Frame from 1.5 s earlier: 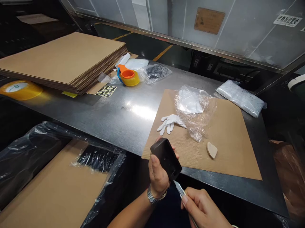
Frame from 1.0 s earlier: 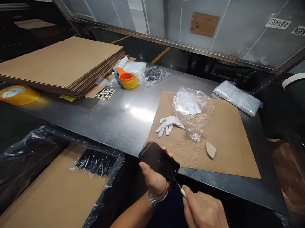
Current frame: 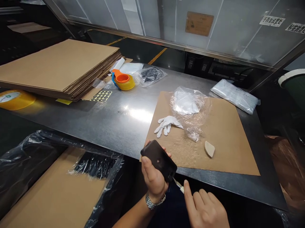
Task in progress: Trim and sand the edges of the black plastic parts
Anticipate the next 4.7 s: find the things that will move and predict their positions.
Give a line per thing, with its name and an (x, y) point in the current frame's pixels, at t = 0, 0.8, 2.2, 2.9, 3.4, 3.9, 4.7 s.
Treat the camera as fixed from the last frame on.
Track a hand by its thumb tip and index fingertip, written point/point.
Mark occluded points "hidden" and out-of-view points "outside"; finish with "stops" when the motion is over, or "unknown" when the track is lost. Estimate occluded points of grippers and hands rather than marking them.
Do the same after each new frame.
black plastic shell: (159, 161) (164, 162) (166, 163) (168, 162) (169, 162) (170, 161) (175, 163)
utility knife: (185, 193) (196, 189) (196, 190) (197, 188) (195, 186) (190, 208) (224, 156)
left hand: (142, 158)/(149, 142) (151, 148)/(163, 139) (152, 152)/(162, 140) (159, 146)/(173, 146) (160, 146)/(167, 139) (160, 149)/(167, 137) (170, 146)/(183, 153)
right hand: (195, 195)/(186, 182) (193, 191)/(190, 175) (193, 191)/(190, 177) (197, 187)/(195, 190) (194, 187)/(195, 193) (185, 191)/(185, 215) (218, 155)/(217, 150)

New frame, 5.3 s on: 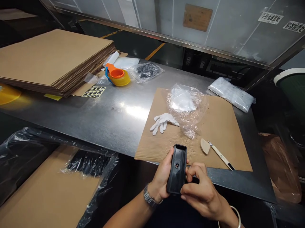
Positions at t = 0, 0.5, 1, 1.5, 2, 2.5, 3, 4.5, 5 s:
black plastic shell: (177, 168) (177, 168) (177, 170) (176, 168) (174, 165) (170, 165) (168, 165) (172, 164) (179, 169)
left hand: (174, 148)/(189, 162) (174, 148)/(188, 161) (169, 153)/(175, 144) (167, 148)/(176, 143) (164, 148)/(181, 155) (157, 151)/(168, 144) (154, 152)/(169, 147) (163, 149)/(176, 152) (172, 151)/(187, 160)
right hand: (185, 194)/(182, 196) (193, 185)/(190, 191) (181, 188)/(182, 180) (185, 182)/(185, 180) (186, 184)/(185, 179) (187, 190)/(182, 183) (186, 195)/(178, 193) (189, 196)/(182, 191) (192, 184)/(189, 180)

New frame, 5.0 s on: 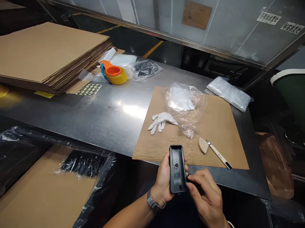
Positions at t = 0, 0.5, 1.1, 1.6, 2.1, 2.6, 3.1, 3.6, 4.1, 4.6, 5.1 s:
black plastic shell: (177, 168) (180, 187) (182, 181) (180, 177) (179, 165) (183, 145) stops
small clear plastic bag: hidden hidden hidden hidden hidden hidden (182, 108) (189, 110) (191, 114) (193, 116) (188, 124)
left hand: (170, 150)/(186, 160) (183, 161)/(196, 169) (180, 159)/(192, 167) (177, 155)/(190, 163) (174, 144)/(185, 152) (186, 135)/(183, 131) (179, 138)/(176, 129) (186, 115)/(192, 110) (191, 111)/(190, 108) (189, 109)/(191, 107) (183, 124)/(183, 128)
right hand: (191, 183)/(188, 180) (179, 195)/(176, 165) (189, 177)/(193, 152) (190, 164)/(189, 149) (187, 157)/(186, 146) (190, 111)/(190, 111) (181, 104)/(182, 102) (190, 104)/(190, 102) (194, 108)/(192, 108) (198, 107)/(197, 108) (194, 120)/(197, 127)

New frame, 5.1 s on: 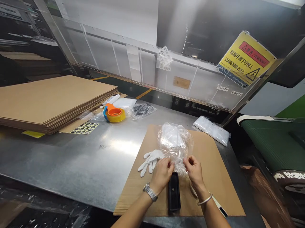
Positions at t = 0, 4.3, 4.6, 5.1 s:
black plastic shell: hidden hidden (174, 212) outside
beige wedge-shaped sanding block: (193, 189) (193, 189) (193, 185) outside
right hand: (183, 158)/(186, 165) (183, 208)/(186, 194) (195, 187)/(194, 180) outside/(180, 226)

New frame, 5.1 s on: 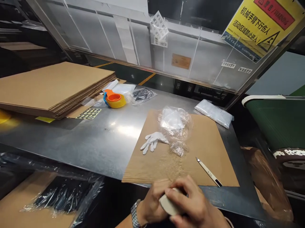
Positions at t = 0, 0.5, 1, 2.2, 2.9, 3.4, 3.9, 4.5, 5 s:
black plastic shell: (173, 198) (169, 198) (160, 184) (165, 188) (170, 186) (172, 201) (172, 207) (172, 208) (165, 204)
beige wedge-shaped sanding block: (169, 203) (181, 192) hidden (167, 200) (187, 163) stops
left hand: (175, 201)/(181, 198) (176, 206)/(180, 195) (160, 166)/(165, 158) (164, 163)/(174, 162) (177, 187)/(174, 172) (181, 210)/(180, 193) (181, 215)/(177, 204) (179, 213)/(179, 202) (163, 178)/(177, 182)
right hand: (180, 213)/(172, 191) (180, 204)/(175, 180) unknown

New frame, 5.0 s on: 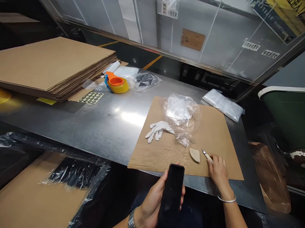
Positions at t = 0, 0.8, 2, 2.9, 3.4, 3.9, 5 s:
black plastic shell: (172, 194) (165, 178) (169, 200) (155, 161) (154, 162) (152, 162) (149, 163)
utility knife: (212, 163) (197, 176) (196, 178) (172, 202) (168, 204) stops
left hand: (170, 168)/(185, 173) (161, 157)/(172, 152) (169, 171)/(182, 204) (145, 149)/(162, 152) (142, 150)/(158, 149) (140, 152)/(149, 144) (134, 157)/(144, 144)
right hand: (208, 158)/(210, 158) (194, 176)/(190, 171) (185, 178)/(182, 177) (167, 193)/(166, 208) (164, 194)/(164, 213) (162, 194)/(162, 212) (164, 196)/(168, 214)

